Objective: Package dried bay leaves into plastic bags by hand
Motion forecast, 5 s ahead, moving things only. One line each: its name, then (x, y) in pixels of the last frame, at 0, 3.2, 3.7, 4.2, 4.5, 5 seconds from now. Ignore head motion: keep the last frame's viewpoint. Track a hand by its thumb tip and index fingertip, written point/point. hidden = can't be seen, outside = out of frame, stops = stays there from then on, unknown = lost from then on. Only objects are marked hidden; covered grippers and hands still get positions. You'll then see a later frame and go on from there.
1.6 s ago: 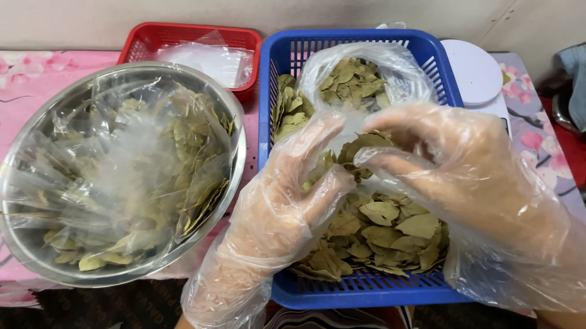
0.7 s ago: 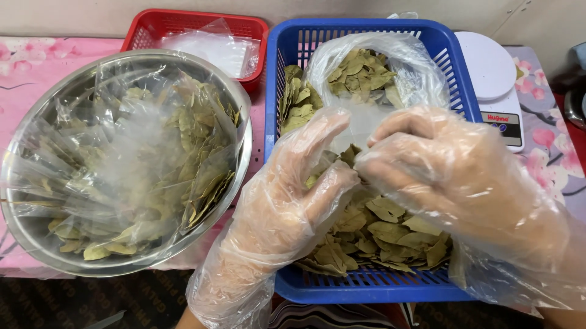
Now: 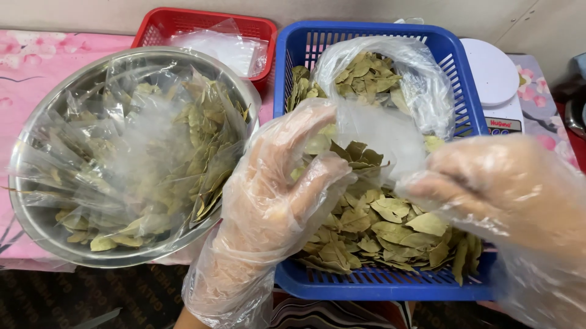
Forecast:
small clear plastic bag: (350, 169) (338, 176) (332, 172) (337, 180) (351, 187) (330, 185)
left hand: (348, 161)/(339, 154) (343, 176)/(332, 130) (338, 173)/(333, 145) (351, 186)/(302, 108) (337, 170)/(327, 163) (321, 178)/(308, 172)
right hand: (410, 187)/(431, 203) (446, 151)/(441, 131) (369, 181)/(371, 177) (396, 165)/(377, 151) (392, 157)/(374, 108) (372, 167)/(369, 158)

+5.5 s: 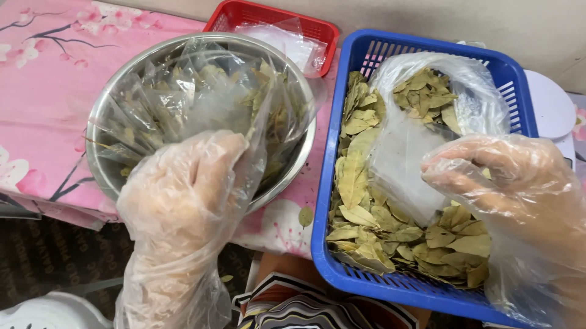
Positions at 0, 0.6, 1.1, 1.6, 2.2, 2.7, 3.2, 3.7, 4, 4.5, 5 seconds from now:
small clear plastic bag: (252, 146) (237, 169) (253, 162) stops
small clear plastic bag: hidden hidden (407, 170) (416, 177) (422, 170) (435, 167) (438, 190) (449, 187) (448, 195) (439, 199) (425, 208)
left hand: (251, 138)/(240, 144) (260, 168)/(247, 165) (338, 179)/(293, 148) (419, 187)/(412, 169) (396, 154)/(388, 157) (431, 184)/(393, 88) (430, 180)/(419, 175) (467, 207)/(467, 173) (457, 199)/(444, 168) (444, 193)/(440, 189) (413, 166)/(414, 176)
right hand: (431, 173)/(429, 171) (426, 188)/(423, 175) (421, 188)/(419, 146) (432, 195)/(442, 189) (479, 156)/(468, 149) (524, 118)/(522, 134) (477, 188)/(476, 187) (441, 239)/(497, 203) (447, 254)/(515, 215) (456, 242)/(486, 192) (469, 266)/(478, 233)

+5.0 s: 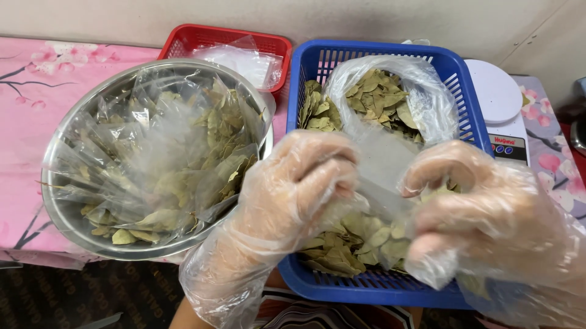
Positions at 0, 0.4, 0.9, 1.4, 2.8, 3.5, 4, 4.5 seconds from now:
small clear plastic bag: (377, 208) (372, 212) (365, 198) (362, 196) (359, 188) (367, 193) (367, 194) (369, 197)
bunch of dried bay leaves: hidden hidden hidden hidden (345, 254) (424, 167) (370, 186) hidden
left hand: (349, 173)/(349, 183) (361, 188)/(352, 188) (370, 204)/(353, 195) (354, 194)/(350, 197) (356, 194)/(357, 190) (367, 197)/(371, 195) (364, 202)/(358, 169) (361, 194)/(363, 199)
right hand: (411, 263)/(419, 229) (394, 253)/(395, 231) (386, 234)/(397, 200) (385, 210)/(395, 181) (360, 262)/(363, 255) (469, 179)/(466, 145) (395, 200)/(387, 177) (399, 187)/(396, 181)

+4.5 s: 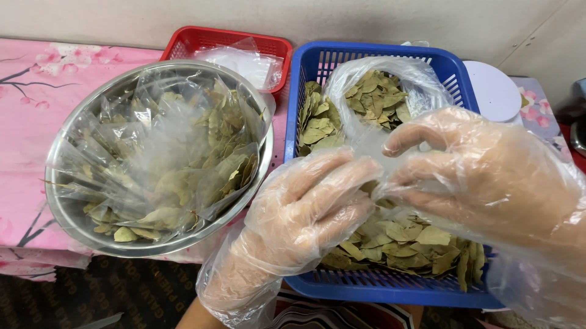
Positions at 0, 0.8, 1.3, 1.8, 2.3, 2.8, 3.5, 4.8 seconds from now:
small clear plastic bag: (371, 196) (345, 188) (347, 193) (353, 198) (360, 203) (359, 205) (362, 209) (363, 201)
bunch of dried bay leaves: hidden (334, 243) (342, 242) (424, 195) (371, 192) hidden hidden hidden
left hand: (363, 193)/(365, 197) (340, 166)/(344, 167) (338, 183)/(341, 179) (343, 183)/(344, 186) (362, 204)/(353, 201) (351, 194)/(348, 196) (354, 198)/(355, 205) (350, 197)/(358, 198)
right hand: (401, 185)/(398, 180) (348, 275)/(341, 216) (366, 245)/(365, 238) (488, 170)/(475, 176) (394, 196)/(397, 184) (419, 228)/(442, 200) (427, 191)/(409, 182) (368, 186)/(360, 173)

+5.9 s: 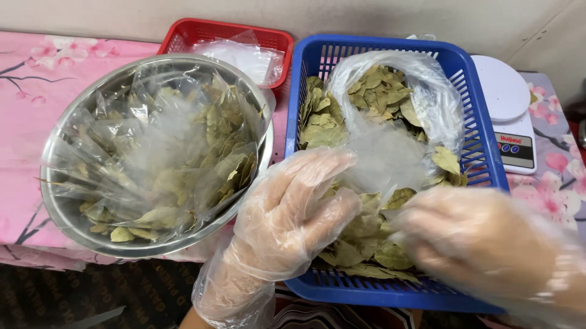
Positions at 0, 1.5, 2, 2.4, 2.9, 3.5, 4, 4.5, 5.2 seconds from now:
small clear plastic bag: (357, 201) (361, 203) (371, 199) (361, 196) (361, 193) (202, 157) (180, 195) (167, 198) (185, 201)
left hand: (352, 194)/(349, 188) (366, 213)/(330, 131) (355, 192)/(361, 181) (346, 183)/(362, 181) (346, 196)/(350, 195) (194, 154)/(187, 155) (197, 183)/(186, 192) (239, 172)/(192, 126) (285, 203)/(238, 180)
right hand: (407, 240)/(403, 232) (402, 197)/(400, 192) (394, 181)/(395, 165) (379, 222)/(358, 204) (381, 182)/(378, 154) (387, 185)/(376, 136) (382, 190)/(369, 162) (383, 193)/(369, 162) (396, 174)/(388, 137)

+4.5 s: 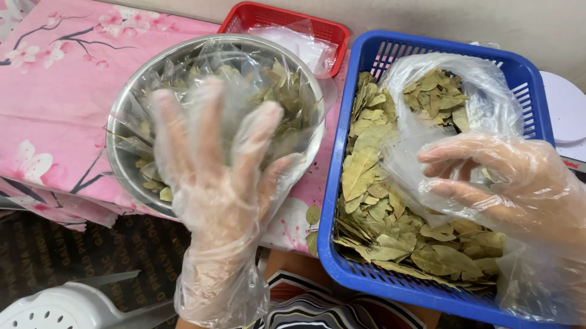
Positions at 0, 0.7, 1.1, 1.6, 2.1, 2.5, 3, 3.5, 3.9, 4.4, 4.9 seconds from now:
small clear plastic bag: hidden (424, 169) (428, 181) (445, 173) (445, 173) (456, 197) (451, 185) (455, 183) (459, 180) (442, 177) (425, 164)
yellow-green oval bay leaf: hidden (445, 205) (464, 193) (491, 175) (534, 173) (512, 193) (516, 194) (515, 202) (509, 206) (495, 161) (520, 151)
left hand: (299, 151)/(265, 99) (349, 183)/(316, 152) (439, 204)/(436, 174) (444, 157)/(426, 154) (434, 165)/(425, 156) (442, 171)/(459, 131) (439, 165)/(444, 160) (442, 175)/(465, 145) (455, 189)/(458, 167) (441, 164)/(439, 147) (433, 134)/(423, 125)
right hand: (434, 191)/(423, 159) (446, 175)/(442, 138) (440, 222)/(432, 165) (473, 189)/(474, 155) (511, 150)/(485, 178) (469, 181)/(495, 179) (455, 209)/(526, 175) (473, 195)/(518, 177) (495, 149)/(517, 181) (468, 187)/(456, 153) (502, 175)/(487, 149)

